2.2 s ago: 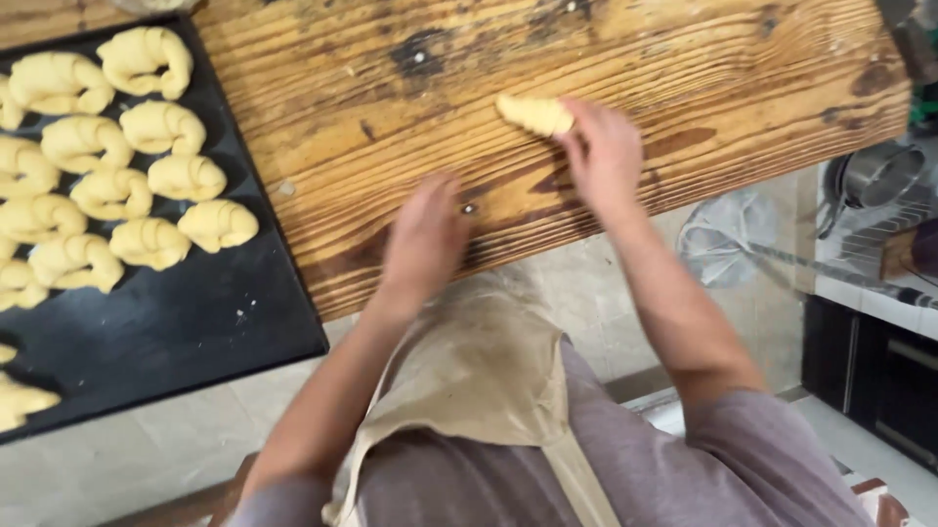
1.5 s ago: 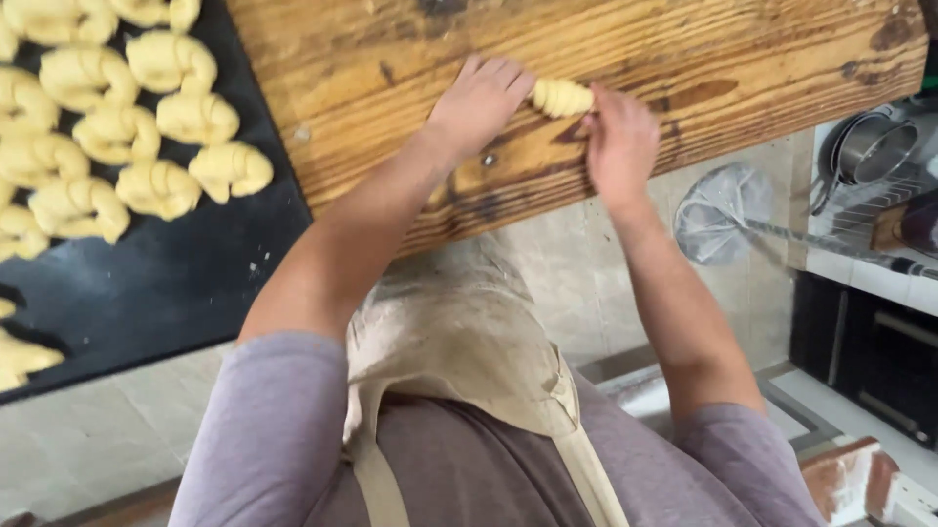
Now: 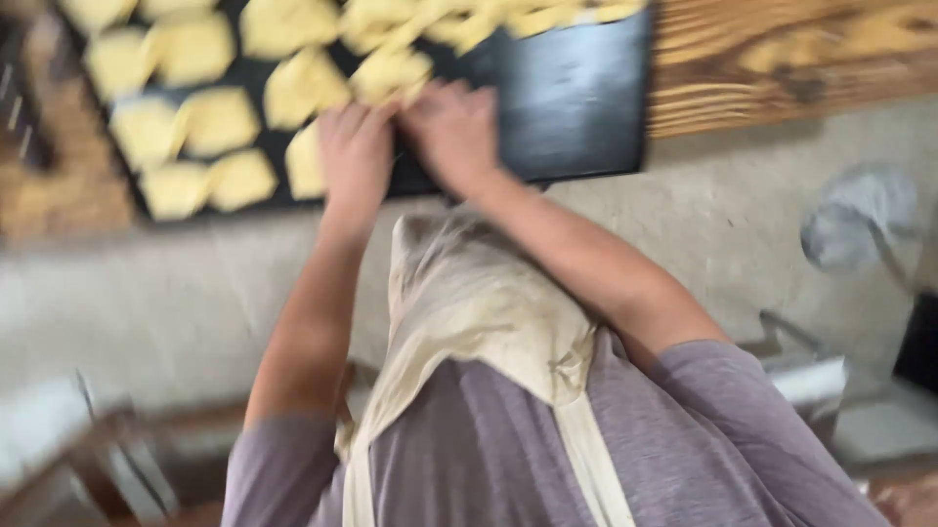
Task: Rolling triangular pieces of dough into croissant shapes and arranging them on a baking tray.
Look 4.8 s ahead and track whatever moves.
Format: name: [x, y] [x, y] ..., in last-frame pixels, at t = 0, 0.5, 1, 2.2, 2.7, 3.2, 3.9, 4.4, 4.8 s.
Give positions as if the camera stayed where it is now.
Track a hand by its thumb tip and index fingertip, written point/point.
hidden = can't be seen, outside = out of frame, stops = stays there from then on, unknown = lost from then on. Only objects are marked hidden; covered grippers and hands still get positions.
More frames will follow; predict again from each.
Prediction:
rolled dough croissant: hidden hidden hidden outside [677, 91] [481, 49] [477, 65] stops
left hand: [381, 115]/[396, 106] [417, 91]/[419, 84] [552, 129]/[547, 123] outside [644, 94]/[643, 80] [453, 97]/[468, 72] [454, 104]/[444, 77] [585, 64]/[579, 49] [688, 68]/[676, 57]
right hand: [406, 117]/[407, 115] outside outside outside [720, 81]/[722, 62] [526, 93]/[499, 85] [569, 107]/[555, 90] outside outside

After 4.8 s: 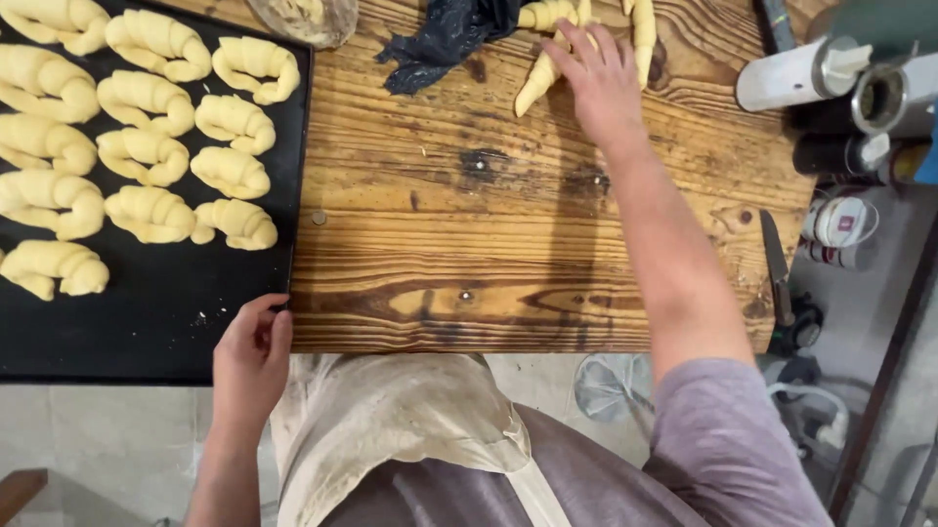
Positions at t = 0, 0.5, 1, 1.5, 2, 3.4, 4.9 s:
rolled dough croissant: [542, 73] [484, 171] [447, 189] [448, 219] [198, 263] [177, 257] [177, 257]
rolled dough croissant: [615, 101] [615, 101] [615, 101] [615, 101] hidden [623, 116] [437, 318]
left hand: [284, 317]/[286, 300] [481, 210]/[448, 172] [462, 210]/[416, 150] [404, 220]/[405, 208] [136, 283]/[126, 287] [306, 297]/[311, 284] [395, 318]/[397, 308]
right hand: [608, 86]/[546, 44] [483, 197]/[468, 207] [450, 215]/[479, 167] [485, 222]/[477, 212] [263, 277]/[268, 270] [612, 104]/[650, 88] [467, 330]/[476, 313]

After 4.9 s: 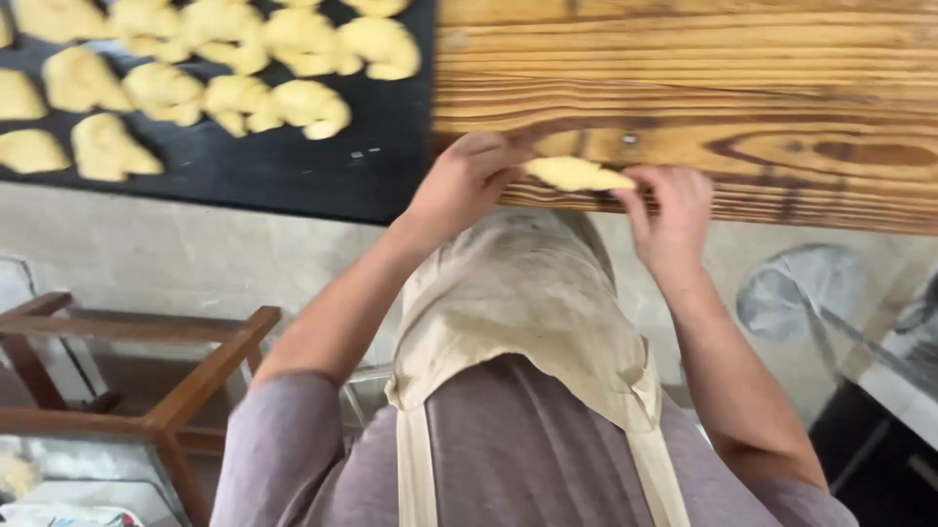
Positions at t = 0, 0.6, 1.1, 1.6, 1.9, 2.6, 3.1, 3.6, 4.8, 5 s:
rolled dough croissant: [576, 174] [380, 101] stops
rolled dough croissant: hidden hidden hidden hidden outside [743, 48] [400, 212] [175, 130] [177, 142] [177, 142]
left hand: [527, 171]/[529, 158] [363, 136]/[365, 124] [355, 151]/[356, 133] [508, 109]/[518, 98] [720, 61]/outside [670, 40]/[709, 14] [353, 221]/[354, 194] [152, 167]/[163, 149] [313, 149]/[311, 129] [406, 139]/[406, 121]
right hand: [612, 192]/[627, 171] [403, 147]/[380, 133] [444, 150]/[443, 147] outside [747, 23]/outside [778, 71]/[792, 50] [445, 214]/[454, 193] [198, 172]/[191, 164] outside unknown

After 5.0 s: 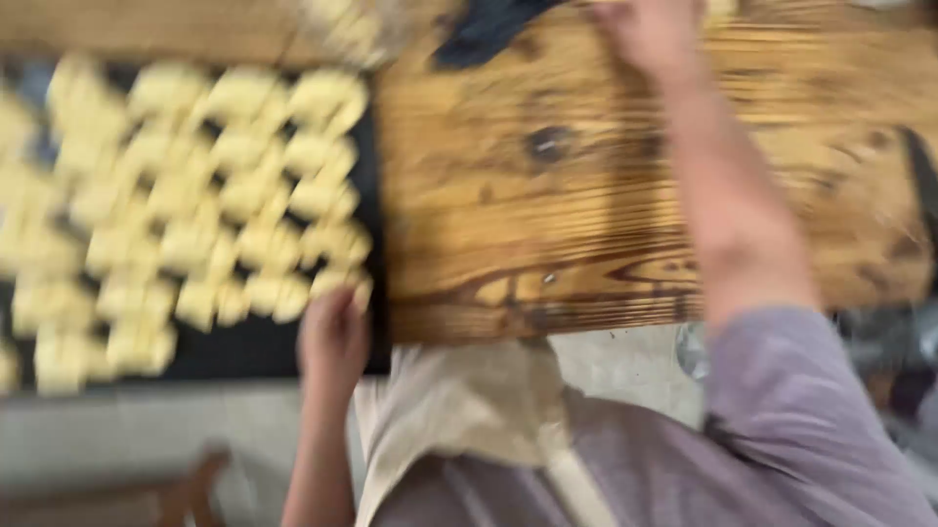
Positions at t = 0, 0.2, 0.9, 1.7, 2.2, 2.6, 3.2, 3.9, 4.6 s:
rolled dough croissant: [571, 60] [556, 148] [546, 232] [183, 353] [197, 335] [196, 349] stops
left hand: [356, 308]/[354, 292] [504, 270]/[493, 226] [522, 246]/[525, 210] [157, 367]/[153, 374] [191, 363]/[189, 359] [179, 365]/[181, 358] [327, 346]/[329, 334] [526, 230]/[504, 185] [504, 198]/[516, 188]

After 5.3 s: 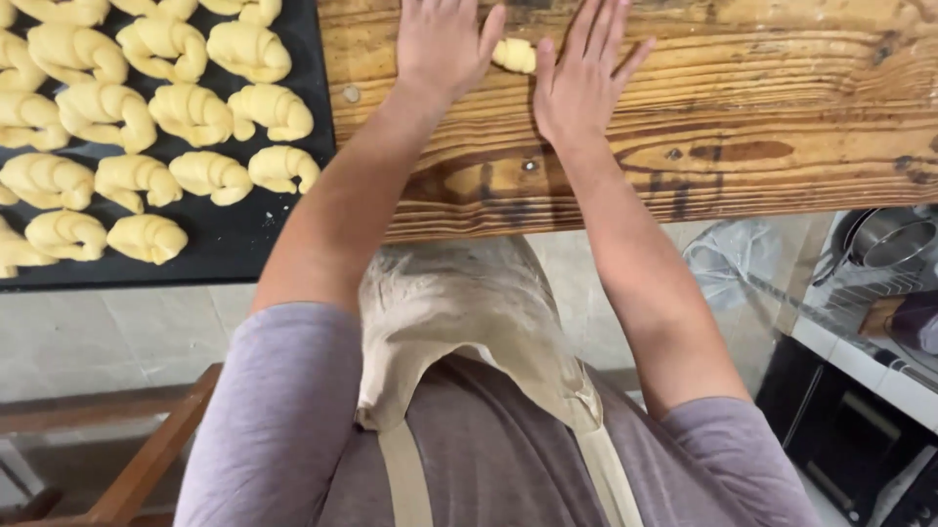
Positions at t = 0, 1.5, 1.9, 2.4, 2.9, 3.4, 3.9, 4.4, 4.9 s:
small rolled dough croissant: [514, 56] [201, 219] stops
rolled dough croissant: hidden hidden hidden hidden hidden outside [483, 115] [284, 201] [287, 204]
right hand: [542, 43]/outside [210, 246]/[216, 249] [227, 288]/[222, 266] unknown

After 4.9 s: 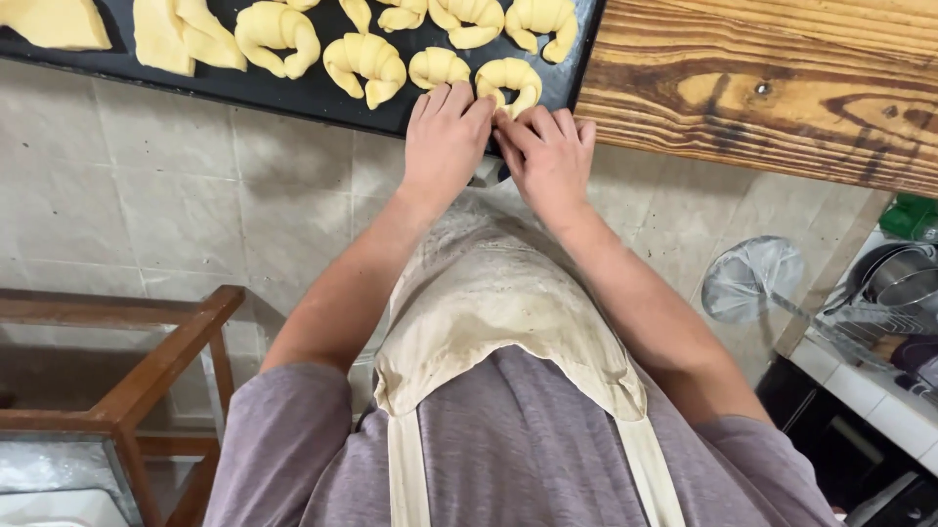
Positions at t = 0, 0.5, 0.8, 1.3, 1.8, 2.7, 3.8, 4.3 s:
rolled dough croissant: [509, 79] [521, 77] [517, 97] [522, 85] stops
left hand: [485, 105]/[484, 110] [497, 104]/[504, 51] [490, 101]/[505, 72] [493, 98]/[494, 106] [494, 119]/[491, 101] [516, 50]/outside [272, 158]/[253, 145] [238, 140]/[294, 143]
right hand: [498, 130]/[502, 123] [510, 119]/[546, 61] [511, 136]/[535, 86] [525, 108]/[525, 107] [511, 118]/[522, 116] [529, 52]/[567, 12] [587, 127]/[597, 111] [563, 139]/[577, 155]

